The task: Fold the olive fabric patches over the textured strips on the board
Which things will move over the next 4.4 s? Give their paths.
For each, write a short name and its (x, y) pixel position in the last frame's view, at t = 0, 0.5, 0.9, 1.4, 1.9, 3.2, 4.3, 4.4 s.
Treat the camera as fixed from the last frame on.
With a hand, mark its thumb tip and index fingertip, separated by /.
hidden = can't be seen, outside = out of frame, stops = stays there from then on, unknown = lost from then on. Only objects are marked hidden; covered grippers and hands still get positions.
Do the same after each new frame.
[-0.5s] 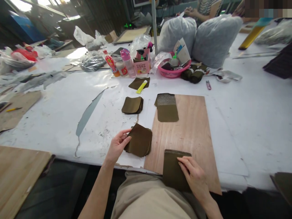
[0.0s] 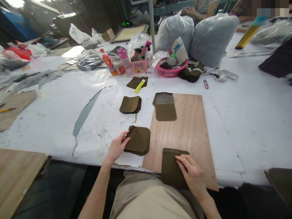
left hand: (129, 138)/(129, 133) (139, 141)/(138, 135) (169, 158)/(170, 152) (169, 158)/(169, 153) (168, 157)/(167, 152) (169, 158)/(167, 157) (168, 153)/(169, 153) (167, 153)/(169, 153)
right hand: (180, 163)/(177, 158) (180, 162)/(176, 158) (179, 164)/(178, 161) (173, 155)/(172, 156) (176, 161)/(173, 161) (174, 158)/(173, 154) (178, 158)/(173, 153) (178, 158)/(173, 153)

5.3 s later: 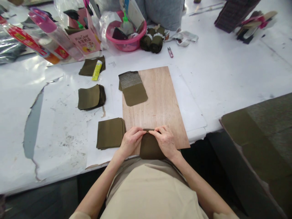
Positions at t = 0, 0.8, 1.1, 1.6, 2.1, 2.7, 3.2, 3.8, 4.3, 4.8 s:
left hand: (142, 135)/(146, 134) (143, 135)/(145, 134) (143, 135)/(145, 134) (143, 135)/(145, 134) (142, 136)/(146, 133) (144, 139)/(148, 133) (144, 139)/(148, 133) (144, 140)/(149, 133) (145, 140)/(151, 132) (146, 139)/(152, 132)
right hand: (155, 134)/(149, 132) (154, 134)/(149, 133) (154, 134)/(149, 133) (154, 134)/(148, 132) (154, 135)/(148, 132) (153, 135)/(148, 133) (155, 134)/(152, 132) (159, 133)/(154, 133) (160, 134)/(156, 133) (162, 134)/(158, 133)

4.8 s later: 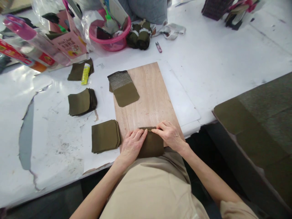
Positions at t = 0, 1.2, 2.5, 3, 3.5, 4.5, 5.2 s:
left hand: (141, 138)/(147, 130) (142, 138)/(145, 133) (143, 138)/(148, 130) (144, 138)/(151, 130) (146, 138)/(153, 130) (148, 138)/(156, 130) (150, 138)/(158, 130)
right hand: (156, 132)/(152, 131) (156, 132)/(151, 130) (158, 132)/(154, 131) (159, 132)/(155, 130) (161, 132)/(157, 130) (163, 131)/(160, 130) (166, 133)/(161, 130)

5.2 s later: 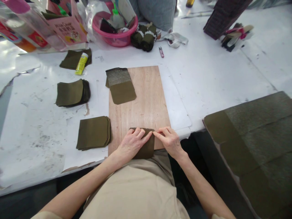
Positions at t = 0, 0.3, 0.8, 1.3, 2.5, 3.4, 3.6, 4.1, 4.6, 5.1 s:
olive fabric patch: (143, 144) (142, 144) (141, 143) (139, 144) (98, 131) (94, 132) stops
left hand: (141, 139)/(151, 132) (141, 139)/(149, 132) (125, 138)/(128, 133) (135, 136)/(138, 131) (79, 132)/(78, 126) (120, 134)/(123, 134) (131, 135)/(132, 136) (132, 133)/(130, 135) (131, 132)/(133, 132) (130, 131)/(133, 131)
right hand: (158, 136)/(153, 132) (157, 137)/(151, 131) (160, 135)/(155, 133) (146, 134)/(147, 136) (147, 135)/(144, 133) (145, 137)/(143, 136) (145, 140)/(145, 141) (139, 132)/(139, 131) stops

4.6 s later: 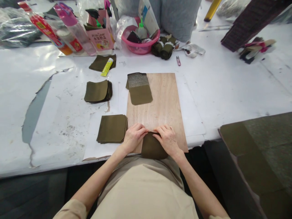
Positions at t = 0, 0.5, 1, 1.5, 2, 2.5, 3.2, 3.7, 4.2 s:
left hand: (147, 133)/(148, 133) (146, 131)/(148, 132) (146, 132)/(148, 132) (144, 133)/(148, 132) (143, 132)/(148, 131) (144, 133)/(147, 131) (140, 135)/(144, 132) (146, 138)/(151, 133) (144, 137)/(149, 131)

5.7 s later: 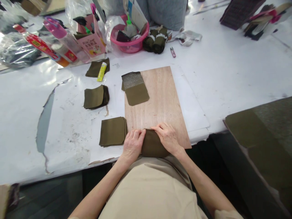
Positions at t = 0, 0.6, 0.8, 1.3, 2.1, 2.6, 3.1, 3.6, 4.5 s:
left hand: (141, 137)/(145, 131) (142, 138)/(146, 132) (142, 138)/(146, 132) (143, 138)/(145, 132) (142, 138)/(144, 132) (142, 138)/(143, 136) (142, 137)/(143, 135) (139, 135)/(141, 136) (141, 134)/(143, 131)
right hand: (156, 131)/(151, 129) (156, 130)/(152, 129) (157, 130)/(154, 128) (147, 129)/(147, 130) (145, 129)/(145, 130) (143, 129)/(144, 131) (142, 129)/(144, 131) (149, 131)/(147, 131) (153, 131)/(148, 131)

